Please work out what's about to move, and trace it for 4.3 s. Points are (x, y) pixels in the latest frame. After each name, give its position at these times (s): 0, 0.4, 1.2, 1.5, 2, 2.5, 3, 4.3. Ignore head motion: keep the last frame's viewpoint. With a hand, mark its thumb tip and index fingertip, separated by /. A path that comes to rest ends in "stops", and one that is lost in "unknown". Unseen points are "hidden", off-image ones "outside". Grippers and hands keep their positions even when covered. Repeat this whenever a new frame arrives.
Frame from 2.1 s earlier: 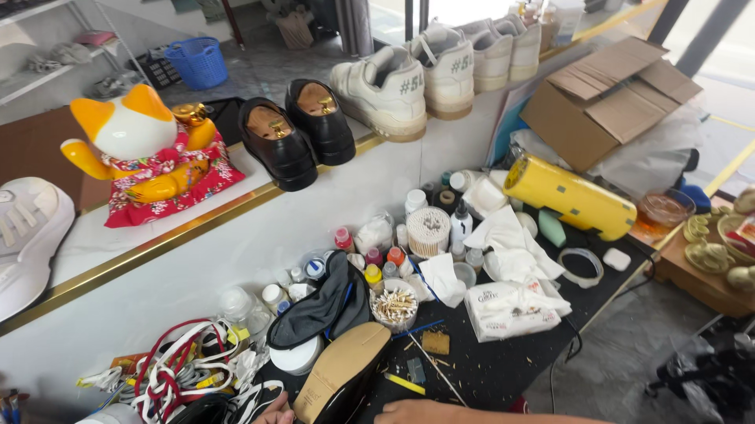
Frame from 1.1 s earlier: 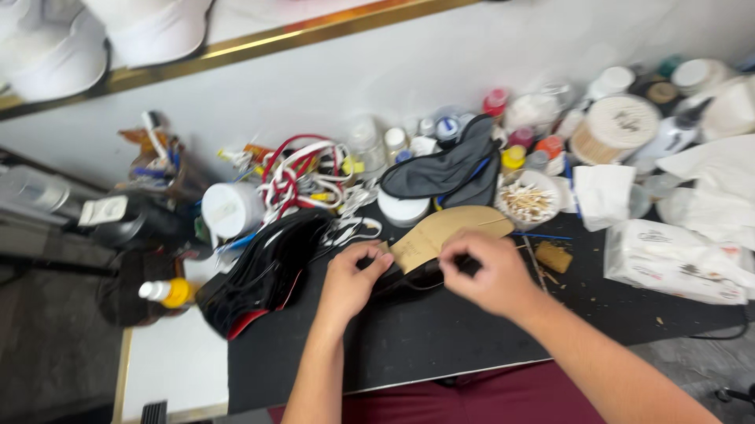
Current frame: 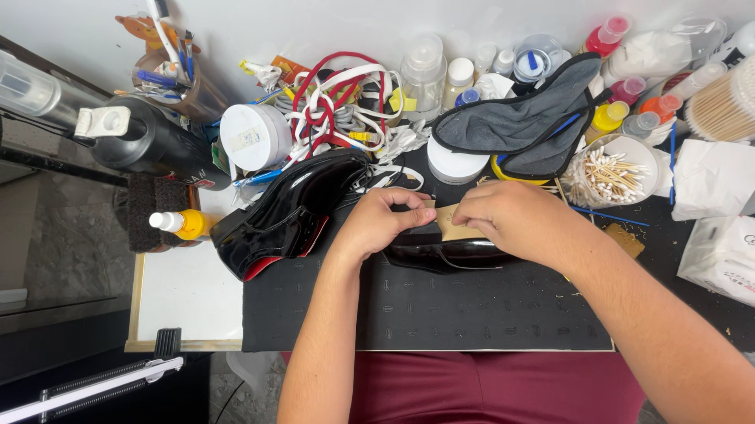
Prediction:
right hand: (469, 225)/(462, 220) (455, 211)/(459, 202) (454, 237)/(460, 226) (459, 241)/(456, 228) (460, 237)/(446, 225) (463, 242)/(443, 225) (452, 241)/(445, 230) (451, 244)/(441, 231)

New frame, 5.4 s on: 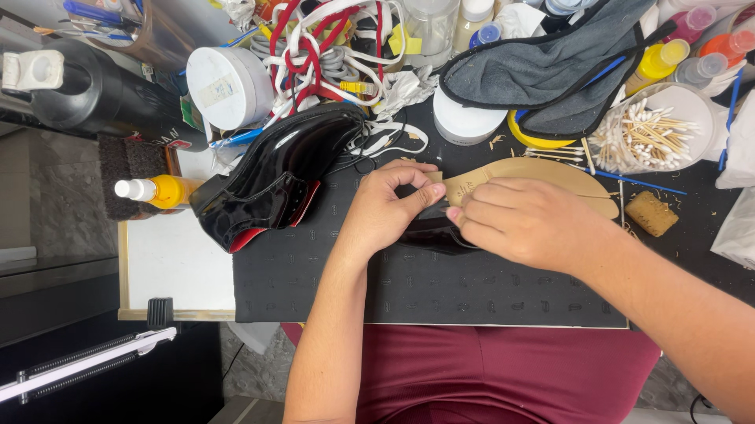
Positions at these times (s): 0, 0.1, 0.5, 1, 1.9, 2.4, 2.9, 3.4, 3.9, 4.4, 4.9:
right hand: (467, 231)/(472, 226) (463, 229)/(463, 223) (460, 228)/(461, 220) (473, 225)/(467, 215) (460, 228)/(455, 218) (472, 225)/(465, 212) (486, 225)/(479, 214) (458, 227)/(452, 217) (470, 220)/(461, 210) (489, 218)/(484, 211) (458, 222)/(458, 216)

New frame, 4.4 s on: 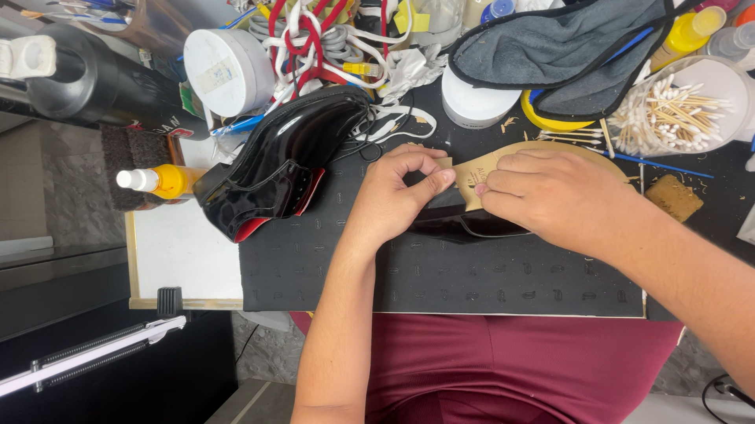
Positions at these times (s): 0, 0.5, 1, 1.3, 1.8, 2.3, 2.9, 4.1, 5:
black patent dress shoe with tan sole: (512, 192) (513, 191) (513, 190) (514, 191) (517, 196) (507, 189) (584, 176) (620, 271) (603, 296)
left hand: (452, 175)/(445, 178) (452, 174)/(445, 177) (452, 176)/(446, 177) (453, 177)/(446, 179) (456, 182)/(442, 181) (440, 173)/(428, 177) (455, 239)/(450, 240) (480, 252)/(476, 236) (472, 245)/(440, 238)
right hand: (501, 208)/(495, 200) (467, 212)/(468, 205) (477, 210)/(474, 203) (487, 213)/(481, 205) (508, 262)/(504, 250) (491, 262)/(495, 240) (490, 284)/(486, 190) (504, 279)/(540, 183) (523, 252)/(525, 179)

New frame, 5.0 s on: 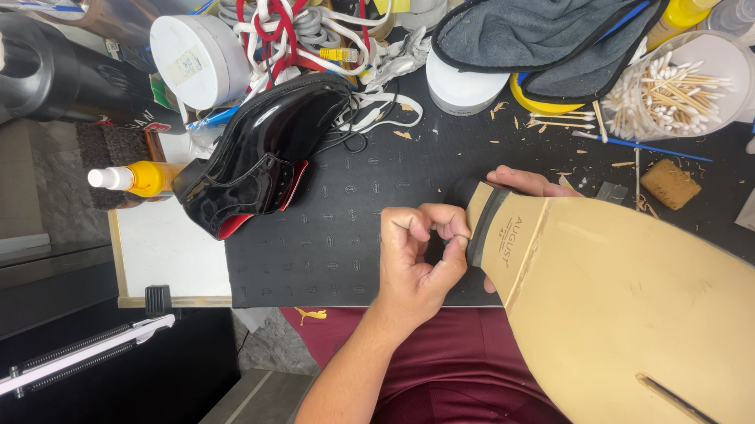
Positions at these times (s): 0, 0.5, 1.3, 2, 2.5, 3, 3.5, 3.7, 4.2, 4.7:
black patent dress shoe with tan sole: (596, 289) (585, 298) (576, 305) (575, 303) (607, 252) (603, 228) (555, 147) (539, 147) (562, 140) (602, 191)
left hand: (461, 238)/(426, 233) (465, 238)/(437, 236) (468, 249)/(455, 232) (463, 236)/(426, 236) (467, 246)/(437, 240) (473, 270)/(465, 247) (484, 276)/(481, 256) (485, 274)/(480, 258) (480, 272)/(471, 248) (469, 254)/(462, 244)
right hand: (514, 244)/(517, 167) (563, 212)/(516, 178) (473, 294)/(563, 203) (478, 289)/(533, 199) (494, 291)/(542, 180) (506, 288)/(532, 169) (556, 274)/(514, 176) (559, 269)/(509, 169) (547, 274)/(516, 176) (506, 278)/(501, 173)

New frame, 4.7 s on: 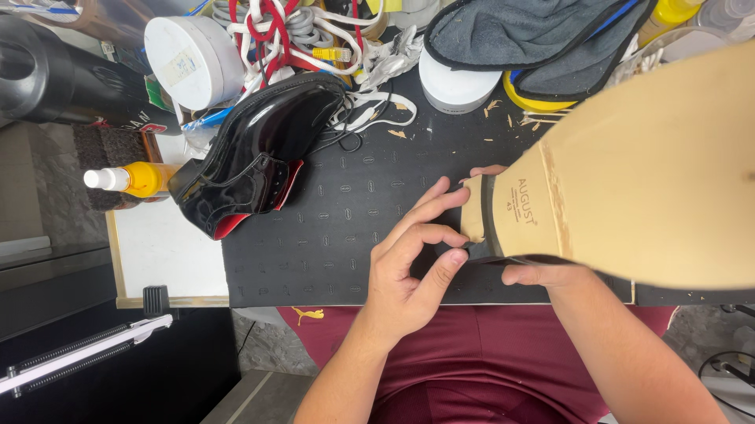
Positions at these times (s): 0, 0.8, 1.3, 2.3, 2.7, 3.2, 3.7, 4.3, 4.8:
black patent dress shoe with tan sole: (602, 188) (574, 287) (561, 299) (611, 225) (616, 185) (570, 162) (482, 227) (474, 240) (446, 243)
left hand: (469, 252)/(461, 242) (458, 236)/(457, 217) (461, 235)/(429, 223) (482, 255)/(478, 234) (486, 259)/(480, 233) (463, 248)/(454, 243) (379, 192)/(365, 193) (402, 200)/(405, 192) (401, 202)/(387, 193)
right hand: (506, 277)/(501, 172) (472, 284)/(533, 187) (534, 252)/(541, 198) (514, 283)/(543, 166) (535, 276)/(538, 157) (513, 272)/(497, 167) (498, 273)/(525, 182) (499, 242)/(498, 207) (487, 244)/(476, 220)

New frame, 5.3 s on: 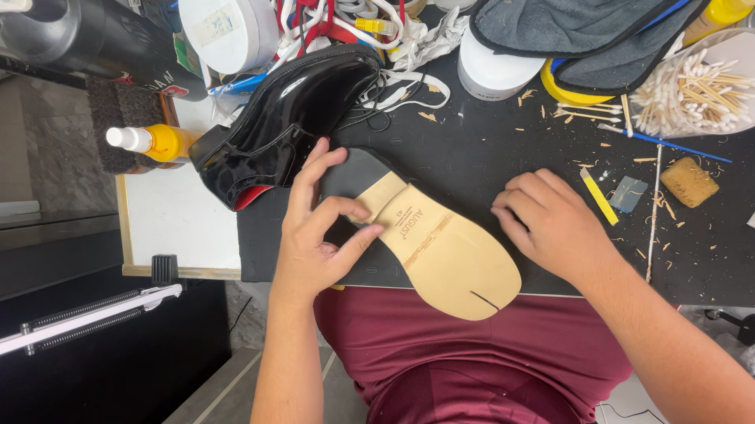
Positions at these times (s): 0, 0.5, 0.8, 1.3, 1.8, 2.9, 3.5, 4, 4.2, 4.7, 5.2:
black patent dress shoe with tan sole: (419, 236) (441, 216) (469, 215) (472, 214) (420, 216) (420, 211) (428, 215) (447, 211) (469, 217) stops
small metal blade: hidden (515, 201) (515, 200) (514, 200) (513, 199) hidden hidden (550, 190) (519, 188) (452, 184) (433, 183)
left hand: (383, 225)/(359, 218) (419, 241)/(355, 209) (445, 235)/(380, 206) (450, 242)/(381, 209) (385, 187)/(343, 148) (364, 206)/(358, 190) (365, 218)/(350, 204) (384, 197)/(371, 188) (416, 174)/(399, 173) (425, 178)/(409, 175) (421, 170)/(414, 174)
right hand: (502, 216)/(501, 205) (529, 205)/(533, 195) (543, 221)/(535, 198) (550, 221)/(533, 195) (531, 205)/(535, 198) (530, 224)/(538, 213) (529, 222)/(537, 211) (560, 197)/(555, 181) (535, 201)/(529, 181) (462, 191)/(464, 186) (449, 187)/(446, 179)

